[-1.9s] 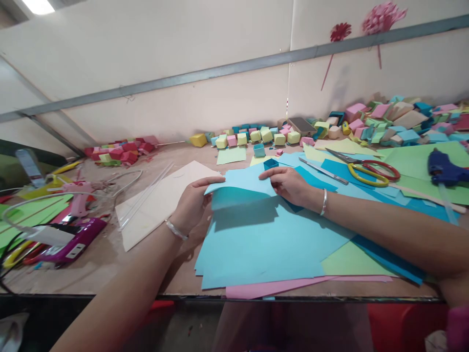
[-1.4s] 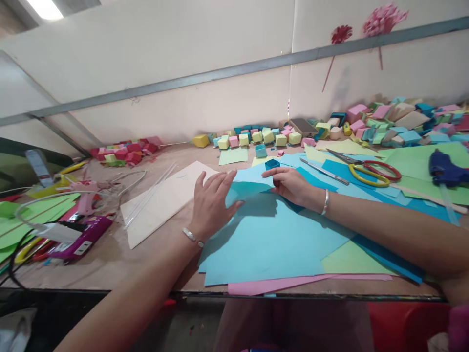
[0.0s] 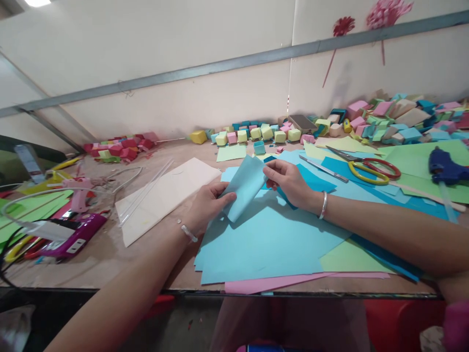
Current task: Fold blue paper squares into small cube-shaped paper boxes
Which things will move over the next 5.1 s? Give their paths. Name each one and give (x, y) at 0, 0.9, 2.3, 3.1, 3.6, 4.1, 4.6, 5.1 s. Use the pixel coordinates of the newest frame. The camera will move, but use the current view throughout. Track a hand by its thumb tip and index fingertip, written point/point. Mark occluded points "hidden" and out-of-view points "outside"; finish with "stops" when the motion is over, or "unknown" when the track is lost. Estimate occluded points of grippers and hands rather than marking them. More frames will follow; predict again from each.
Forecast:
light blue paper square: (245, 187) (246, 194) (248, 204) (252, 203) (256, 204) (255, 201) stops
left hand: (238, 195)/(240, 190) (233, 189)/(234, 194) (232, 201)/(236, 203) (247, 195)/(242, 199) (259, 212)/(252, 201) (253, 219)/(259, 215) (259, 228)/(270, 217) (280, 230)/(277, 210)
right hand: (263, 170)/(265, 173) (264, 173)/(267, 181) (269, 191)/(266, 193) stops

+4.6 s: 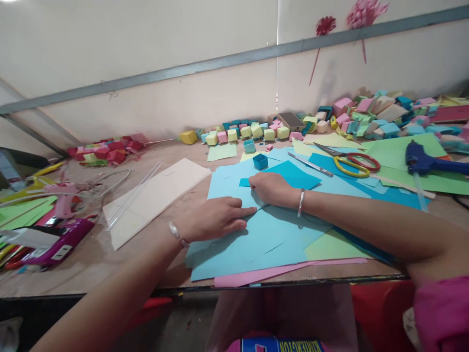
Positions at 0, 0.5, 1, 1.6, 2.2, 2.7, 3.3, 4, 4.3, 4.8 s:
light blue paper square: (245, 200) (246, 197) (245, 199) (238, 204) (235, 190) (231, 189) (227, 205) (225, 189) stops
left hand: (248, 225)/(259, 214) (269, 225)/(267, 206) (263, 238)/(263, 209) unknown
right hand: (260, 189)/(256, 189) (260, 189)/(255, 190) (256, 188)/(252, 188) (256, 187)/(251, 188) (251, 173)/(242, 165) (249, 184)/(231, 179) (247, 201)/(242, 206) (246, 189)/(243, 194) (244, 187)/(249, 185) (250, 183)/(249, 187)

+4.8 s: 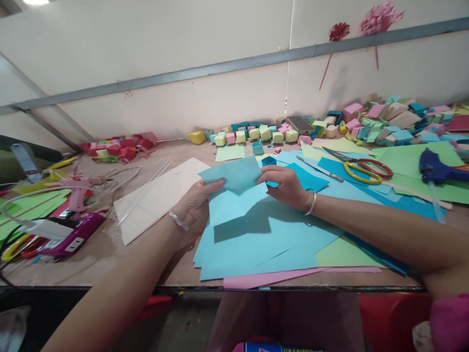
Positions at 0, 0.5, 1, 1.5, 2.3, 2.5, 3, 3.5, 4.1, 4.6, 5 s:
light blue paper square: (235, 189) (234, 184) (236, 184) (237, 186) (242, 194) (242, 195) (238, 203) (238, 210) (240, 208) (243, 209) (245, 209)
left hand: (231, 183)/(229, 179) (236, 189)/(232, 182) (232, 186)/(227, 184) (226, 177)/(226, 177) (237, 203)/(233, 202) (236, 201)/(234, 203) (235, 200)/(235, 203) (234, 208)/(234, 205) (232, 205)/(236, 207) (242, 206)/(239, 209) (243, 215)/(248, 202)
right hand: (260, 184)/(258, 188) (256, 183)/(262, 189) (255, 191)/(256, 192) (253, 191)/(270, 193) (253, 187)/(276, 188) (254, 187)/(275, 189) (254, 190)/(270, 189) (257, 196)/(249, 197) (260, 199)/(256, 204) stops

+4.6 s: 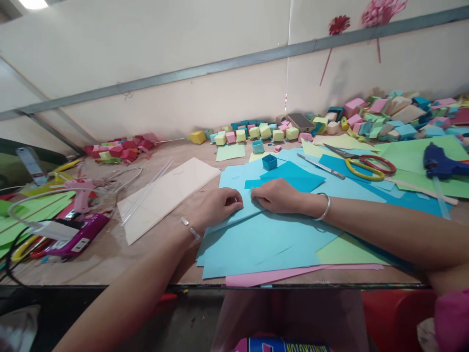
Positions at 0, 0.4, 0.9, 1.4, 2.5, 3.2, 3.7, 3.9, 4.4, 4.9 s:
left hand: (243, 205)/(240, 208) (245, 213)/(249, 201) (248, 225)/(249, 202) (247, 224)/(248, 201) (248, 224)/(249, 201) (221, 237)/(238, 201) (231, 236)/(242, 228) (231, 219)/(220, 225) (236, 203)/(235, 195) (236, 212)/(236, 201)
right hand: (261, 197)/(258, 202) (262, 196)/(256, 201) (256, 202)/(259, 206) (278, 211)/(284, 221) (265, 222)/(261, 222) (267, 223)/(263, 225) (268, 223)/(261, 224) (267, 223)/(261, 225) (269, 222)/(262, 224) (288, 223)/(287, 234)

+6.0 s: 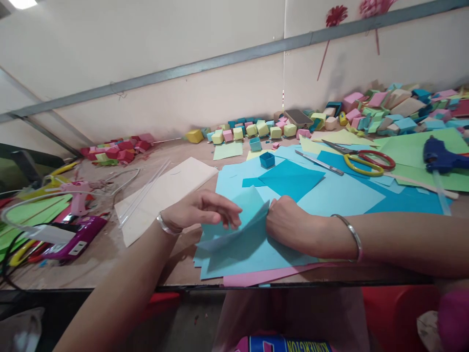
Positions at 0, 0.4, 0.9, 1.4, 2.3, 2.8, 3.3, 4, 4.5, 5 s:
light blue paper square: (239, 225) (241, 226) (240, 222) (242, 215) (245, 207) (240, 215) stops
left hand: (223, 220)/(239, 214) (245, 243)/(261, 216) (241, 210)/(245, 193) (238, 198)/(239, 186) (231, 195)/(230, 180) (240, 210)/(246, 196) (231, 235)/(247, 200) (235, 239)/(249, 200) (235, 236)/(250, 200) (239, 235)/(251, 198)

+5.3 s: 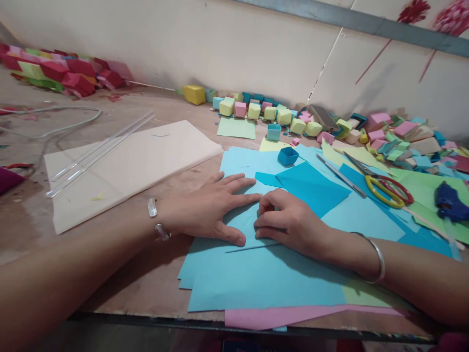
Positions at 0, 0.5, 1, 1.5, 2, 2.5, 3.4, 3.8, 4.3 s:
light blue paper square: (250, 216) (249, 216) (246, 216) (249, 216) (245, 216) (249, 215) (247, 215) (248, 214) (254, 206)
right hand: (256, 231)/(260, 230) (253, 232)/(265, 230) (252, 238)/(261, 226) (272, 241)/(259, 229) (253, 244)/(258, 226) (273, 241)/(263, 228) (273, 240)/(262, 228) (273, 239)/(261, 227) (283, 202)/(258, 202)

